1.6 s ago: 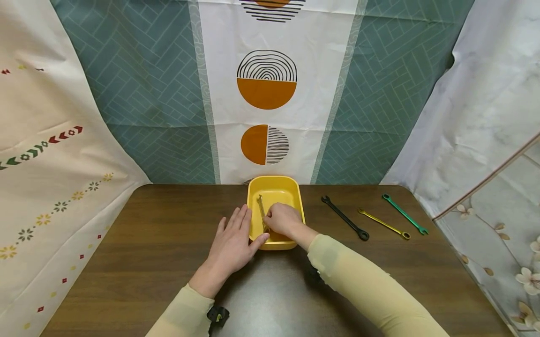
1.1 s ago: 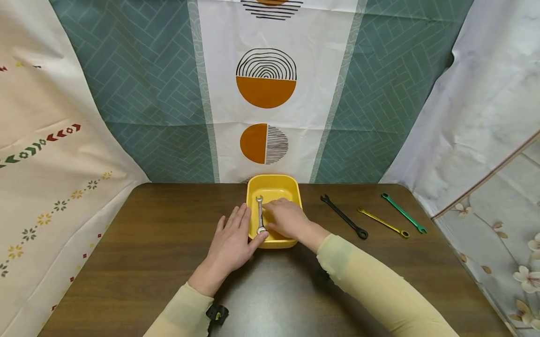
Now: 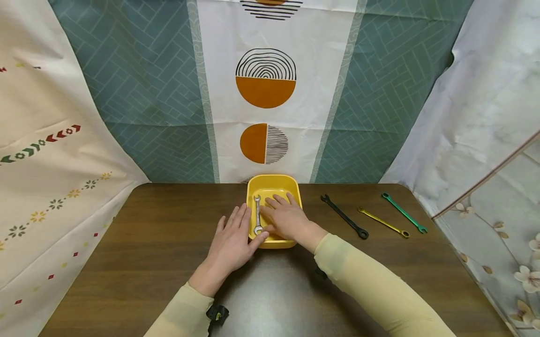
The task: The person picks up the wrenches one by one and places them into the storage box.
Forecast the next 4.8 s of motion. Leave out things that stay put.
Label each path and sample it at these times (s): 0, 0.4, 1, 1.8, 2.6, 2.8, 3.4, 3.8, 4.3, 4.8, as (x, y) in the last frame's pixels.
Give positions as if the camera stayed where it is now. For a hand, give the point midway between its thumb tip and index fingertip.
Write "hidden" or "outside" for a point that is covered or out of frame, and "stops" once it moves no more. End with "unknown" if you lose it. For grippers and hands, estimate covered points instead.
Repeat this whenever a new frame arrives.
right hand: (259, 219) (264, 209) (283, 203) (308, 199) (326, 200) (330, 201) (336, 206) (337, 210) (339, 213) (341, 214)

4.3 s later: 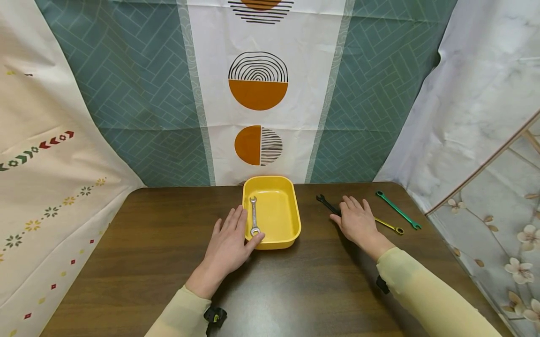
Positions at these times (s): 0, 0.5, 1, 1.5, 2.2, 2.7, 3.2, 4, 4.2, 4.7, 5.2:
large black wrench: (339, 215) (339, 215) (339, 215) (339, 216) (339, 216) (339, 216) (334, 214) (329, 211) (327, 210) (321, 209) (315, 208)
right hand: (334, 212) (336, 213) (337, 212) (338, 212) (339, 214) (338, 213) (335, 211) (330, 208) (328, 207) (322, 208) (316, 207)

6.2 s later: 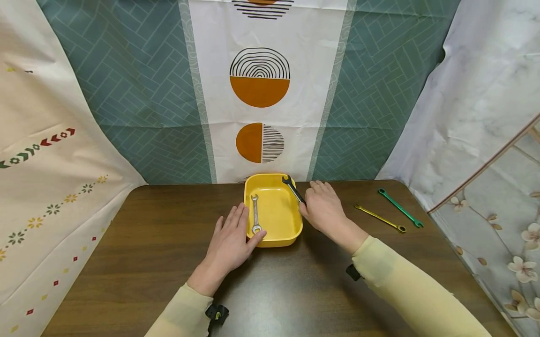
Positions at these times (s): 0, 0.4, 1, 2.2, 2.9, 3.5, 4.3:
large black wrench: (305, 203) (298, 202) (293, 203) (282, 204) (277, 206) (275, 207) (272, 210)
right hand: (304, 202) (297, 201) (292, 201) (281, 203) (276, 202) (274, 203) (272, 207)

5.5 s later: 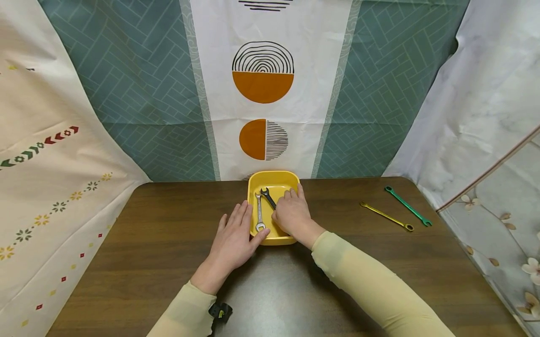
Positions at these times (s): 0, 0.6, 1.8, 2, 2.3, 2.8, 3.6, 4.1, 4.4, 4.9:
right hand: (278, 210) (277, 207) (276, 201) (275, 200) (274, 199) (275, 196) (282, 194) (288, 194) (292, 193) (298, 192)

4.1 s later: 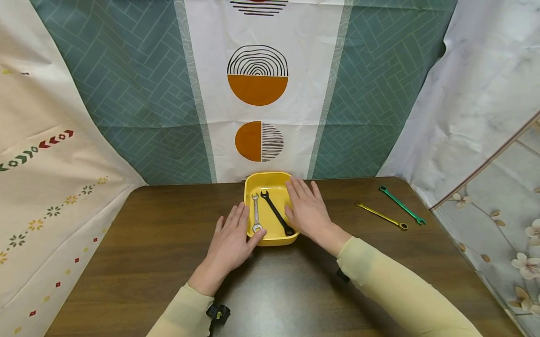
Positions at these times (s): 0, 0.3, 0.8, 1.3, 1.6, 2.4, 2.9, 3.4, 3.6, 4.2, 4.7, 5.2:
right hand: (284, 194) (288, 194) (294, 192) (301, 192) (305, 192) unknown

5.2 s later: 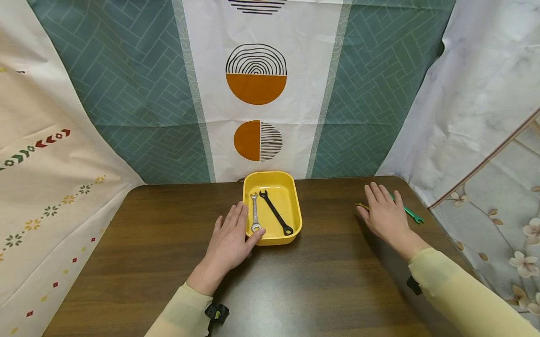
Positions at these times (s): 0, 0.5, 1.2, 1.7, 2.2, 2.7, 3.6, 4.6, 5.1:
right hand: (361, 197) (367, 199) (376, 205) (379, 210) (381, 215) (382, 219) stops

